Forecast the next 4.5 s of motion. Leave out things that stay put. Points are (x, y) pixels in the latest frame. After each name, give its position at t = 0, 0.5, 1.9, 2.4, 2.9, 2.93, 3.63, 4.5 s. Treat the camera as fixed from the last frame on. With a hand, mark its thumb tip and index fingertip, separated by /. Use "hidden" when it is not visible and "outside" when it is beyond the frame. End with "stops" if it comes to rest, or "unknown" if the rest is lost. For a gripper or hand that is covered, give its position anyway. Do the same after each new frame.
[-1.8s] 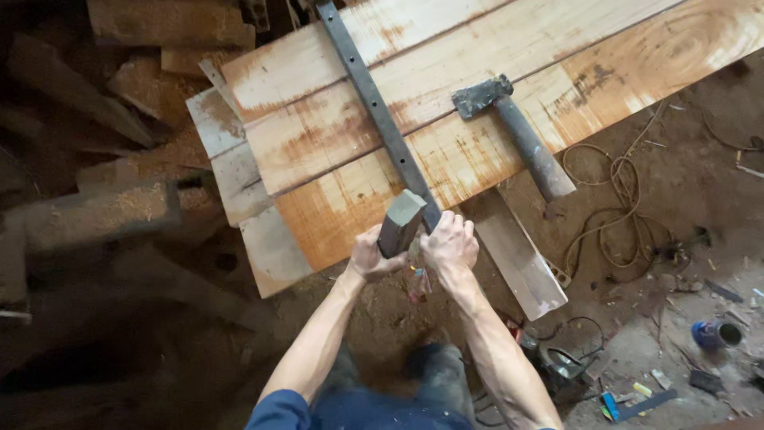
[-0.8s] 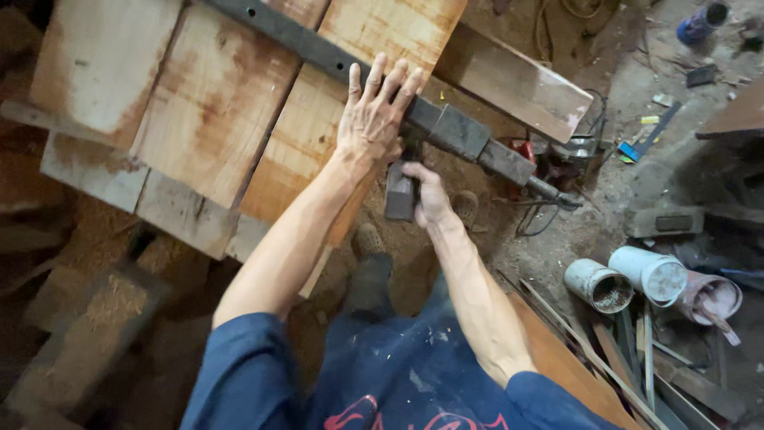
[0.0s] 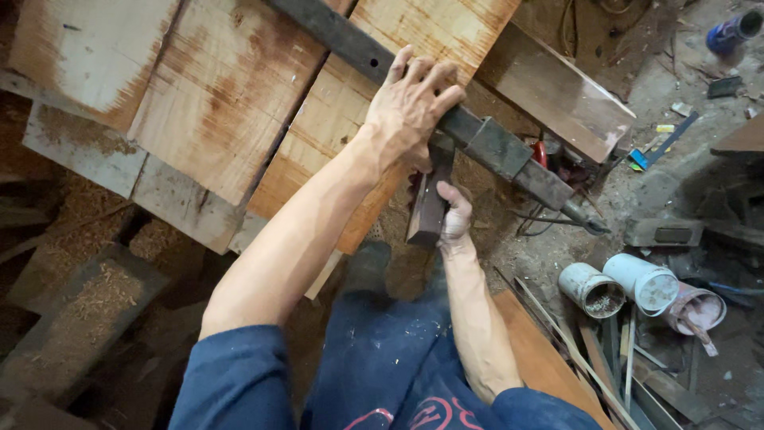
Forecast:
dark wooden block: (430, 195) (428, 194) (424, 156) (438, 145) (415, 142) (413, 141) (418, 146) (418, 158)
hatchet with wooden handle: outside outside outside outside outside outside outside (435, 255)
left hand: (419, 164)/(459, 93) (441, 137)/(464, 113) (409, 192)/(406, 161) (426, 139)/(419, 140) (420, 135)/(410, 144) (420, 134)/(412, 145) (420, 146)/(411, 150) (410, 156)/(410, 152)
right hand: (442, 185)/(425, 176) (434, 181)/(419, 182) (426, 153)/(417, 131) (430, 149)/(423, 131) (521, 85)/(521, 60) (526, 43)/(537, 3) (507, 36)/(513, 26) (441, 256)/(424, 239)

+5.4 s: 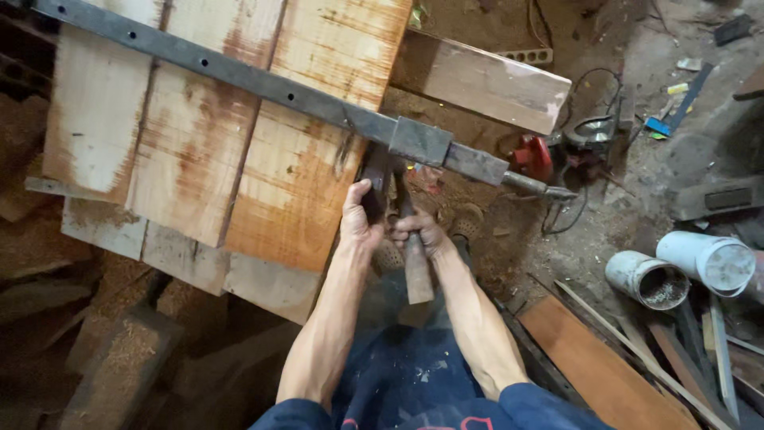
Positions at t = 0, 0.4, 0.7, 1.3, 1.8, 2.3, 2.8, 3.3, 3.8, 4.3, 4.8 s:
dark wooden block: (376, 179) (379, 175) (380, 173) (380, 165) (365, 169) (374, 171) (385, 168) (384, 165) (390, 170) (395, 159) (395, 158)
hatchet with wooden handle: (411, 227) (410, 231) (411, 243) (409, 303) (417, 248) (418, 264) (398, 223) (397, 220) (393, 224) (376, 299) (381, 296)
left hand: (367, 176)/(376, 173) (370, 173)/(375, 170) (372, 170)/(377, 168) (392, 167)/(388, 183) (384, 176)/(376, 203) (389, 197)/(368, 216) (374, 178)/(384, 165) (424, 109)/(424, 107) (416, 125)/(419, 123) (414, 131)/(428, 123) (430, 116)/(431, 119)
right hand: (397, 218)/(387, 203) (404, 220)/(400, 218) (414, 232)/(408, 233) (405, 287)/(402, 288) (401, 241)/(392, 229) (410, 250)/(407, 253) (404, 193)/(399, 197) (395, 205)/(387, 207) (398, 214)/(392, 216) (378, 286)/(381, 277) (364, 285)/(382, 272)

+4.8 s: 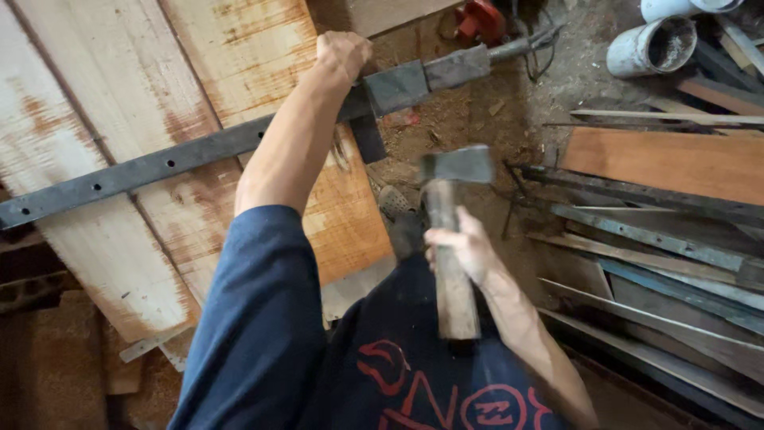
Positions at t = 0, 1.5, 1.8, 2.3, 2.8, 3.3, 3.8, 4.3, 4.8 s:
hatchet with wooden handle: (448, 233) (309, 228) stops
left hand: (364, 55)/(366, 57) (377, 54)/(361, 64) (379, 27)/(362, 46) (380, 155)/(338, 105) (384, 159)/(340, 98) (391, 157)/(342, 105) (391, 166)/(343, 112) (387, 156)/(332, 103) (385, 150)/(333, 103)
right hand: (425, 236)/(429, 215) (366, 148)/(379, 109) (354, 148)/(351, 133) (363, 148)/(348, 134) (361, 143)/(347, 112) (353, 127)/(342, 113) (352, 133)/(343, 112) (418, 131)/(407, 112) (432, 114)/(422, 109)

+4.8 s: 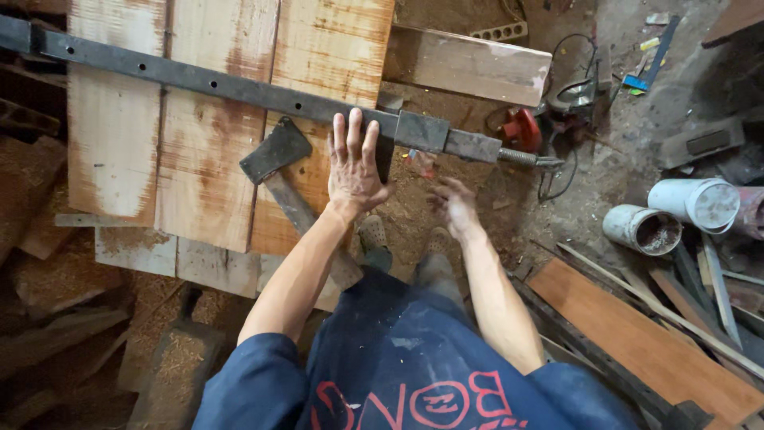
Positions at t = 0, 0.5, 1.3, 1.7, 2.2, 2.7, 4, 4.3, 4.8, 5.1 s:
dark wooden block: (386, 143) (386, 143) (387, 149) (387, 152) (387, 150) (382, 150) (384, 149) (387, 156) (386, 157) (387, 167)
long metal bar clamp: (297, 105) (297, 103) (298, 107) (298, 107) (298, 107) (298, 107) (298, 112) (299, 118) (301, 115) (275, 100)
left hand: (392, 183)/(372, 122) (392, 183)/(370, 117) (391, 178)/(374, 119) (393, 189)/(375, 134) (394, 184)/(375, 137) (369, 181)/(365, 136) (389, 159)/(358, 127) (389, 167)/(365, 131) (388, 169)/(386, 128) (396, 160)/(407, 118)
right hand: (446, 178)/(440, 170) (537, 120)/(527, 118) (375, 138)/(372, 116) (372, 153)/(370, 134) (376, 160)/(381, 142) (367, 158)/(371, 141) (373, 175)/(377, 158) (396, 170)/(390, 162) (394, 167)/(397, 150) (395, 160)/(395, 142)

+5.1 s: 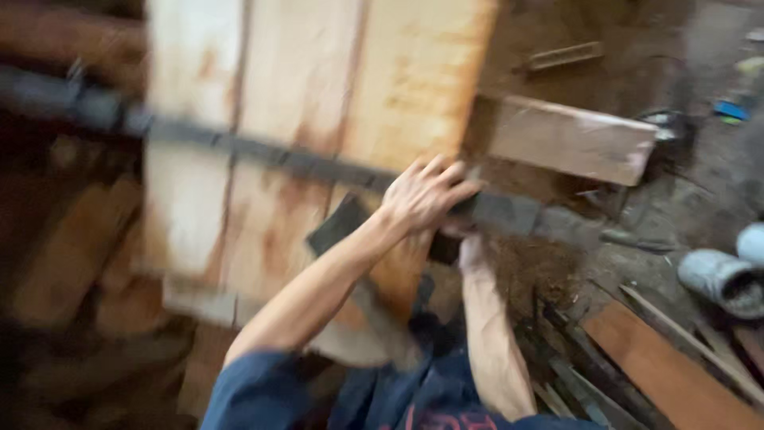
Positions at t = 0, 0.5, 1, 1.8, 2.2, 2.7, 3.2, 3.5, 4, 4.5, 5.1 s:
dark wooden block: (450, 233) (448, 222) (449, 213) (454, 212) (453, 216) (451, 207) (454, 209) (455, 205) (451, 213) (432, 217) (441, 217)
hatchet with wooden handle: (362, 287) (362, 287) (362, 287) (362, 287) (361, 275) (553, 246) (567, 238) (580, 251) (569, 250) (574, 240) (573, 221)
long metal bar clamp: (340, 173) (363, 177) stops
left hand: (461, 229)/(475, 187) (466, 245)/(448, 236) (412, 208)/(432, 202) (450, 210)/(452, 197) (444, 235)/(448, 222) (448, 208)/(451, 197) (448, 213)/(449, 194) (450, 211)/(450, 204) (449, 220)/(453, 213) (435, 218)/(428, 220) (436, 226)/(430, 214)
right hand: (457, 221)/(456, 199) (443, 204)/(434, 188) (441, 213)/(436, 203) (453, 249)/(459, 231) (349, 287)/(355, 236) (531, 258)/(527, 201) (549, 231)/(565, 193) (557, 241)/(569, 195) (556, 244)/(565, 206) (549, 246)/(543, 212) (545, 224)/(537, 196)

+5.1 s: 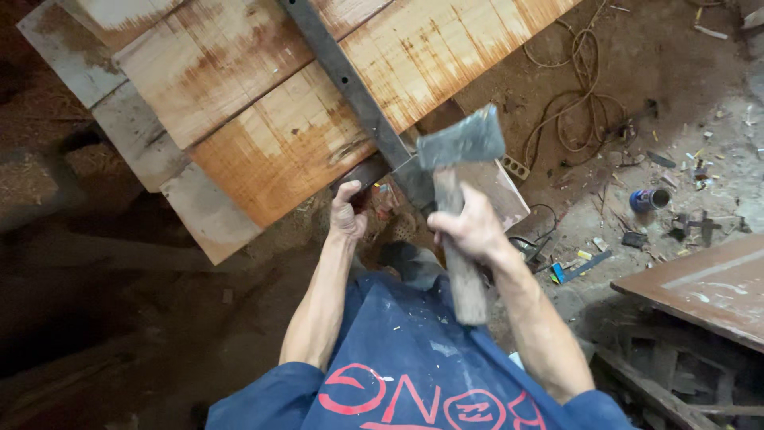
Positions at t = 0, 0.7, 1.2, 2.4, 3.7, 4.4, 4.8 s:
dark wooden block: (364, 176) (368, 181) (367, 176) (395, 179) (392, 166) (385, 154) (385, 154)
hatchet with wooden handle: (455, 213) (417, 94) (417, 94) (417, 94) (417, 94) (421, 77) (471, 213)
long metal bar clamp: (344, 80) (344, 80) (344, 78) (341, 62) (340, 71) (339, 64) (339, 64)
left hand: (357, 177)/(358, 168) (356, 188)/(366, 176) (358, 185)/(360, 179) (380, 186)/(386, 173) (372, 183)/(374, 187) (372, 174)/(386, 115) (374, 194)/(390, 124)
right hand: (433, 217)/(440, 199) (416, 146)/(424, 145) (410, 214)/(426, 170) (437, 218)/(456, 170) (428, 221)/(448, 177) (429, 120)/(439, 99) (454, 234)/(465, 196)

